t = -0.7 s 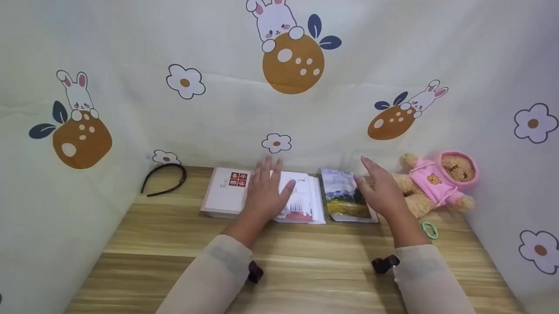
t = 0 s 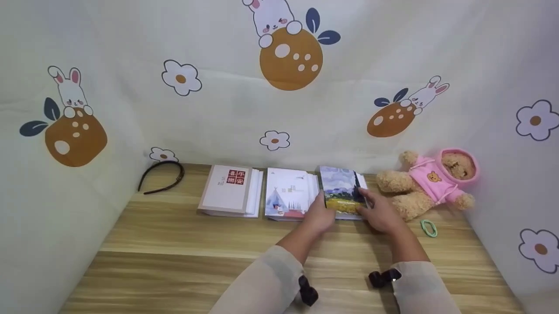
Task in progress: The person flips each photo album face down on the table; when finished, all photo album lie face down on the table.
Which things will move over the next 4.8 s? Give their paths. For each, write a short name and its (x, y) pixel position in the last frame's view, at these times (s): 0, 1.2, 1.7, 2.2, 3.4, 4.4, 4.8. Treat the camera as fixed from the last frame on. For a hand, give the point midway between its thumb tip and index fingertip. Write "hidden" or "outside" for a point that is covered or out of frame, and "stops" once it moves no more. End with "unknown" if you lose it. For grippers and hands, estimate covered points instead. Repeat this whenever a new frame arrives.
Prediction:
left hand: (323, 199) (340, 183) (337, 185) (347, 202) (333, 206) (266, 196) (265, 193)
right hand: (355, 199) (351, 175) (350, 180) (359, 184) (354, 190) (295, 197) (294, 197)

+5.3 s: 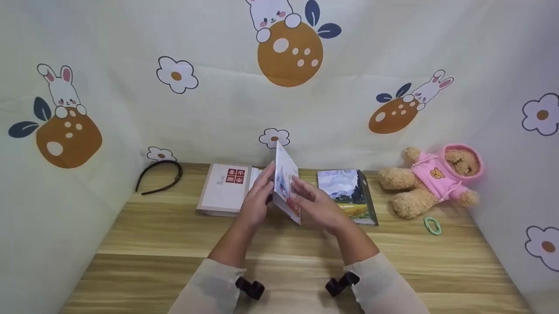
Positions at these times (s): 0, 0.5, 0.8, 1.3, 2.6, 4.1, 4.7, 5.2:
beige photo album with red characters: (227, 189) (227, 189) (227, 189) (227, 189) (227, 189) (224, 182) (233, 180) (233, 179)
left hand: (271, 174) (281, 183) (281, 183) (287, 191) (284, 204) (203, 176) (222, 173) (225, 175)
right hand: (288, 188) (291, 179) (292, 181) (301, 182) (300, 197) (230, 191) (231, 170) (234, 172)

